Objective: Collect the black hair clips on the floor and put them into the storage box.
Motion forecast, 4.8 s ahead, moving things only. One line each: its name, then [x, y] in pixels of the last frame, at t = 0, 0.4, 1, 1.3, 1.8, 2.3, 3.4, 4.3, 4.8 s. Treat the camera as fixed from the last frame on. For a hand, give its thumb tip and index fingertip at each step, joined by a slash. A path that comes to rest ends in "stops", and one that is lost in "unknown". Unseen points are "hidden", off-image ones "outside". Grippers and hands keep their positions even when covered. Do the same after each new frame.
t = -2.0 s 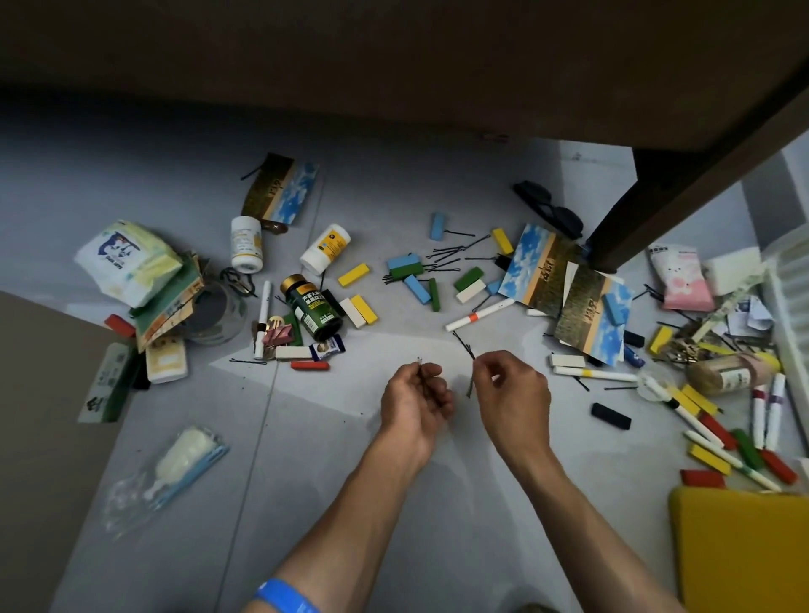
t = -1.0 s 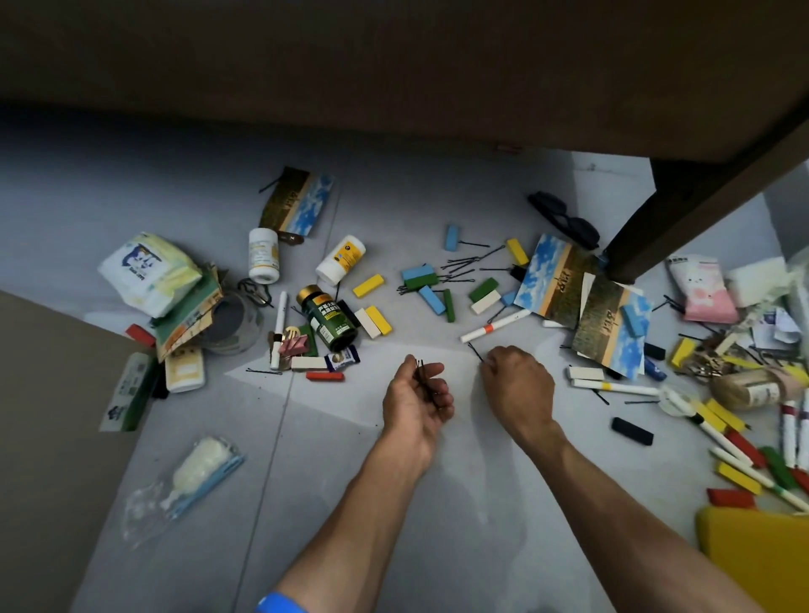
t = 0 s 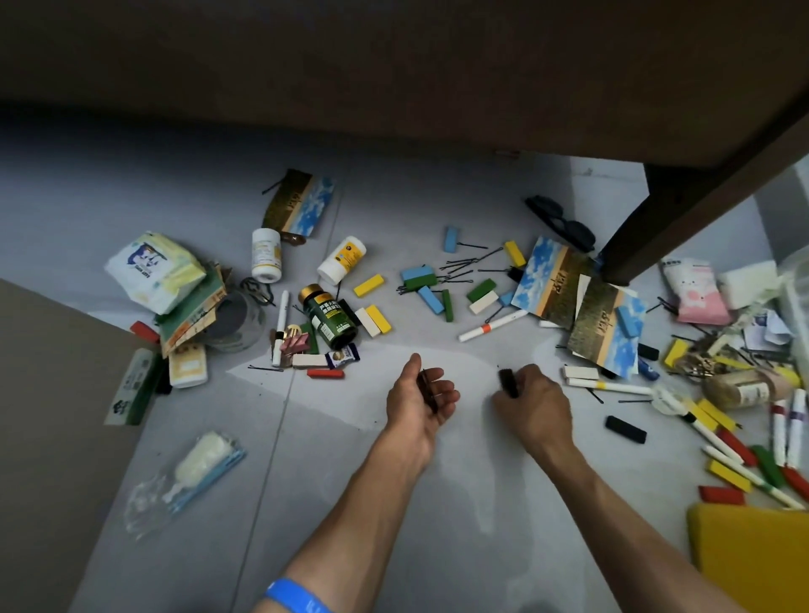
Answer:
black block: [508, 382] [403, 348] [356, 343] [372, 344] hidden hidden hidden hidden hidden
bunch of blue and green blocks: [426, 286] [426, 286] [412, 304] [403, 318] [386, 348] [391, 356] [375, 363] [383, 347] [372, 369]
small bunch of black hair clips: [427, 392] [420, 371] [369, 375] [386, 376] hidden hidden hidden hidden hidden
bunch of black hair clips: [456, 269] [456, 269] [456, 269] [456, 269] [456, 269] [456, 269] [409, 306] [395, 368] [373, 383]
left hand: [421, 355]/[446, 375] [393, 330]/[428, 338] [353, 339]/[380, 346] [365, 330]/[395, 341] [371, 315]/[399, 326] [391, 334]/[396, 325] [379, 342]/[380, 338] [367, 311]/[403, 323] [362, 334]/[381, 342]
right hand: [497, 386]/[509, 381] [454, 317]/[454, 312] [405, 310]/[425, 304] [435, 291]/[425, 308] [404, 331]/[390, 328] [404, 381]/[406, 371] [423, 311]/[425, 307] [394, 344]/[390, 340] [433, 333]/[435, 336]

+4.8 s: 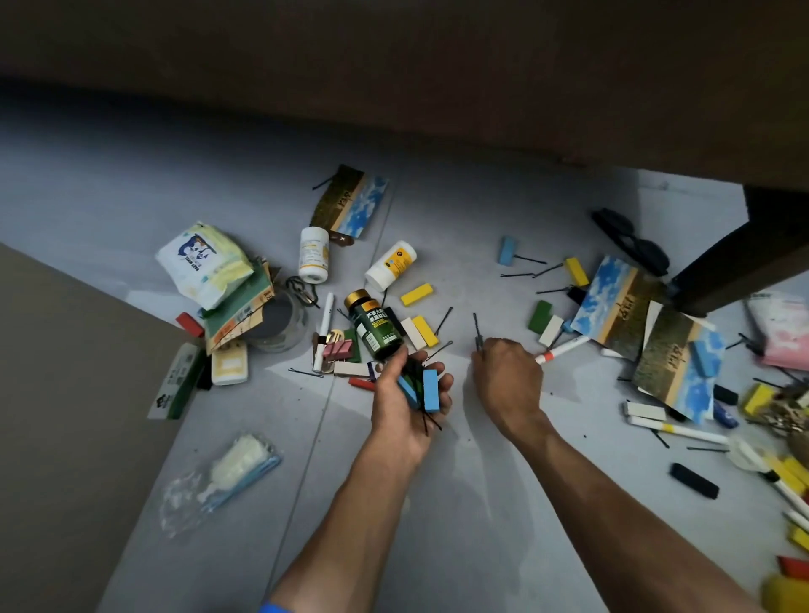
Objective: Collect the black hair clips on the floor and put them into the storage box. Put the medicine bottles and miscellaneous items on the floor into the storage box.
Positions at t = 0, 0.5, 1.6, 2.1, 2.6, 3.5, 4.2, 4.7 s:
green medicine bottle with gold cap: [374, 324] [374, 324] [374, 324] [374, 324] [374, 324] [374, 324] [375, 323] [349, 389]
red block: [363, 384] [363, 384] [363, 384] [363, 384] [363, 384] [363, 384] [340, 383] [317, 376]
white block: [350, 369] [350, 369] [350, 369] [350, 369] [350, 369] [350, 369] [347, 417] hidden
black block: hidden hidden [409, 379] outside hidden hidden hidden hidden
bunch of blue and green blocks: [421, 389] [426, 403] [429, 409] outside hidden hidden hidden hidden
left hand: [412, 349]/[431, 360] [420, 350]/[440, 366] [446, 375]/[444, 376] outside [741, 350]/[756, 383] [370, 419]/[379, 401] [343, 401]/[352, 390] [360, 369]/[356, 361]
right hand: [483, 352]/[485, 355] [434, 382]/[429, 390] [464, 401]/[450, 409] unknown

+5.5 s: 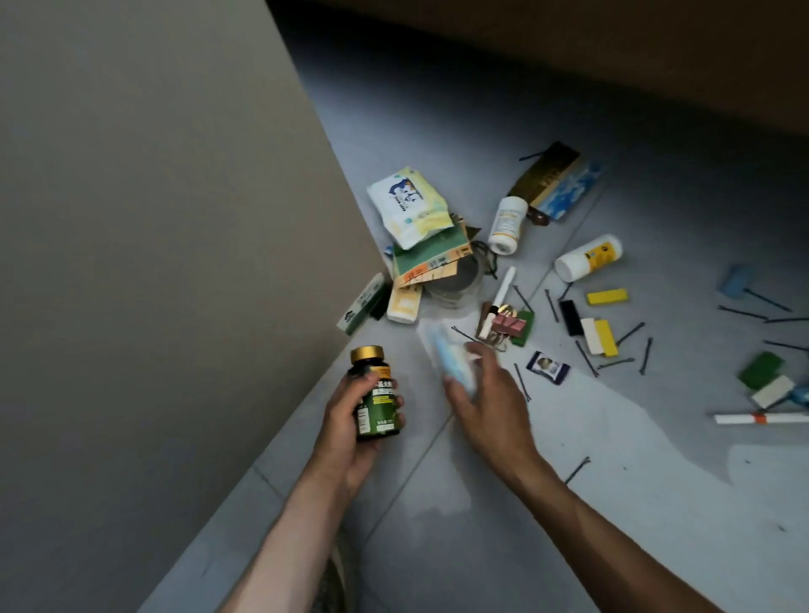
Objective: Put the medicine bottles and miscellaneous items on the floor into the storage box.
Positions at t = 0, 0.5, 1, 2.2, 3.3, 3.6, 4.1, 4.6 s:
green medicine bottle with gold cap: [374, 394] [534, 372] [461, 362] outside hidden hidden hidden hidden
clear plastic bag with white and blue contents: [451, 358] [571, 356] [496, 365] outside hidden hidden hidden hidden
red block: hidden hidden [445, 344] outside hidden hidden hidden hidden
small dark blue sachet: [547, 368] hidden hidden outside hidden hidden hidden hidden
left hand: [383, 377]/[389, 369] [586, 371]/[567, 351] [501, 383]/[462, 333] outside [655, 460]/[656, 446] [561, 477]/[559, 467] [582, 376]/[583, 348] [547, 347]/[549, 311]
right hand: [445, 375]/[460, 345] [586, 397]/[570, 380] [513, 393]/[524, 363] outside [803, 584]/[786, 555] [708, 546]/[692, 523] [691, 497]/[677, 473] [615, 365]/[614, 332]

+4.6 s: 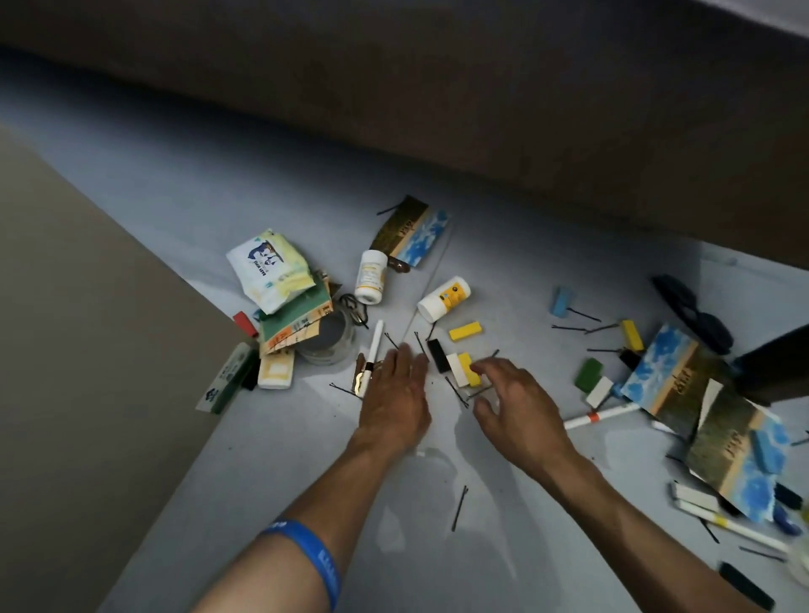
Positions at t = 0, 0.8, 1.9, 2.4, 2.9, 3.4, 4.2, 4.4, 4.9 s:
white medicine bottle with yellow label: [444, 300] [444, 300] [444, 300] [444, 300] [444, 300] [444, 300] [441, 295] [445, 300] [432, 267]
black block: [437, 355] [447, 378] [410, 453] [412, 450] [376, 455] [446, 402] [381, 419] [393, 411] [404, 408]
white and yellow blocks: [464, 369] [483, 409] [402, 462] [401, 462] [367, 468] [444, 420] [384, 438] [395, 430] [407, 428]
yellow block: [465, 331] [465, 331] [465, 331] [465, 331] [465, 331] [465, 331] [477, 339] [481, 342] [495, 351]
left hand: [421, 388]/[420, 353] [458, 378]/[447, 373] [396, 411]/[419, 422] [393, 409]/[422, 415] [353, 413]/[384, 416] [440, 373]/[445, 376] [369, 376]/[379, 395] [382, 367]/[392, 388] [398, 368]/[407, 385]
right hand: [474, 398]/[470, 367] [473, 419]/[489, 405] [468, 514]/[471, 509] [444, 453]/[445, 469] [426, 513]/[433, 512] [506, 395]/[497, 406] [422, 349]/[433, 315] [423, 356]/[432, 318] [463, 408]/[464, 381]

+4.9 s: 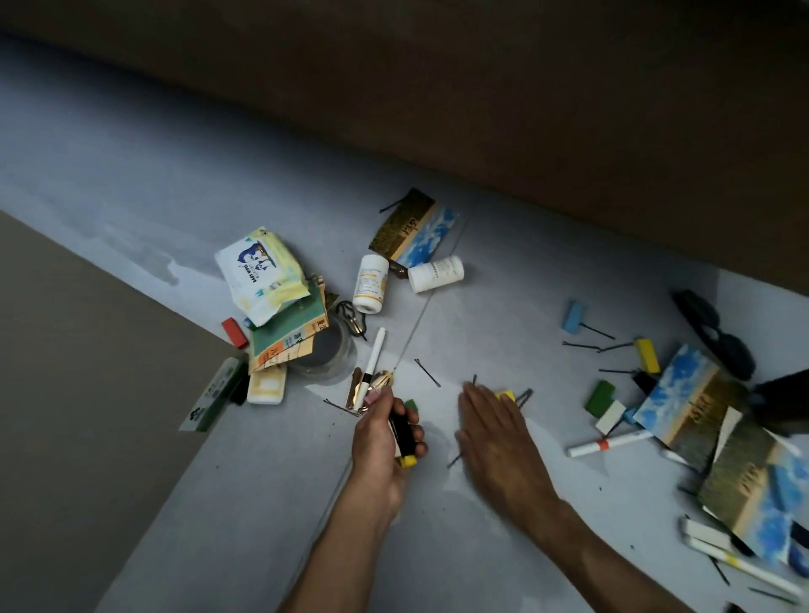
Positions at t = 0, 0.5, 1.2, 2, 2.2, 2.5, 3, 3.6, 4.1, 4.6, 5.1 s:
black block: [402, 434] [405, 443] [436, 469] [404, 481] [401, 486] [412, 490] [410, 487] [397, 475] [403, 469] [402, 475] [384, 480]
white and yellow blocks: [404, 456] [407, 466] [437, 494] [404, 506] [401, 513] [411, 516] [409, 515] [392, 490] [393, 485] [379, 483] [366, 491]
yellow block: [506, 396] outside outside outside outside outside outside outside outside [382, 566] [344, 538]
green block: [411, 407] [411, 407] [411, 407] [411, 407] [411, 407] [411, 407] [411, 407] [411, 407] [411, 407] [411, 407] [430, 425]
a few black hair clips: [523, 398] [525, 408] [532, 464] [464, 456] [454, 454] [456, 449] [465, 444] hidden hidden hidden hidden
black hair clip: [427, 372] [427, 372] [427, 372] [427, 372] [427, 372] [427, 372] [427, 372] [427, 372] [427, 372] [427, 372] [432, 394]
left hand: [397, 389]/[406, 411] [396, 395]/[405, 421] [431, 420]/[438, 444] [400, 433]/[409, 456] [397, 441]/[406, 464] [407, 444]/[419, 468] [408, 441]/[424, 459] [388, 431]/[406, 446] [365, 421]/[412, 433] [360, 424]/[394, 442] [355, 433]/[384, 446]
right hand: [464, 431]/[466, 400] [411, 397]/[416, 350] [499, 477]/[538, 436] [449, 471]/[469, 454] [469, 491]/[469, 480] [493, 461]/[481, 453] [462, 455]/[468, 461] [452, 513]/[456, 509] [428, 467]/[426, 472] [417, 453]/[410, 447] [426, 434]/[435, 433]

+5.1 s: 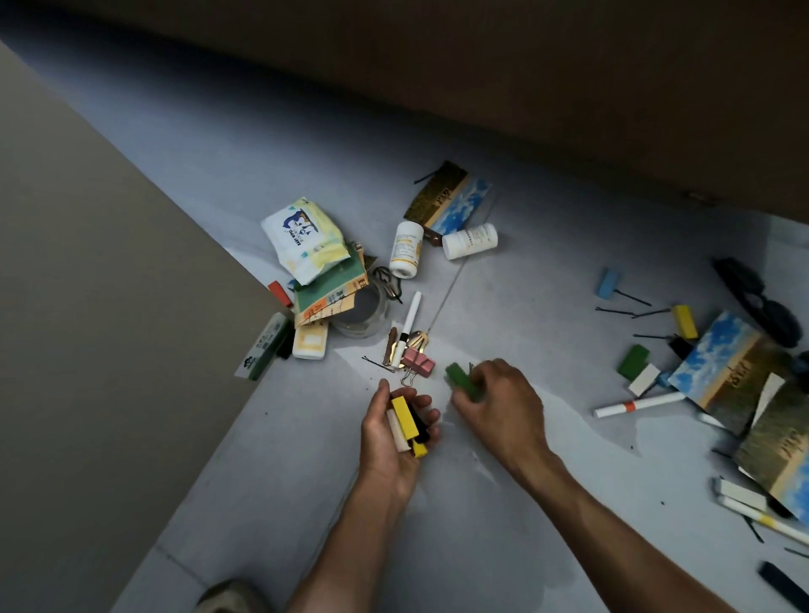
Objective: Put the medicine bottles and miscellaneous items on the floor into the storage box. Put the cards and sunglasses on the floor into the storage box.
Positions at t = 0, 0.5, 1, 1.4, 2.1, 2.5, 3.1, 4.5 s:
black block: [420, 426] [420, 415] [427, 421] [381, 422] [368, 417] [377, 421] [376, 415] hidden
white and yellow blocks: [403, 435] [424, 440] [429, 439] [386, 444] [372, 439] [383, 443] [381, 438] hidden
yellow block: [404, 417] [410, 410] [402, 406] [330, 408] [324, 383] [347, 399] [336, 400] hidden
green block: [463, 380] [414, 443] [416, 437] [372, 443] [359, 437] [369, 441] [367, 435] outside
white marker pen: [407, 329] [407, 329] [407, 329] [407, 329] [465, 340] [495, 350] [493, 358] hidden
bunch of pink and gold clips: [417, 359] [417, 359] [417, 359] [395, 361] hidden hidden hidden outside
black hair clip: [378, 364] [378, 364] [378, 364] [378, 364] [399, 368] [413, 370] [423, 360] hidden
left hand: [393, 382]/[420, 396] [397, 376]/[418, 386] [400, 368]/[432, 375] [362, 382]/[381, 394] [350, 379]/[366, 390] [360, 382]/[376, 393] [357, 374]/[374, 386] unknown
right hand: [460, 386]/[469, 387] [472, 385]/[479, 386] [420, 391]/[420, 404] [379, 377]/[376, 325] [416, 374]/[425, 374] [430, 358]/[438, 363] [442, 374]/[444, 374] unknown

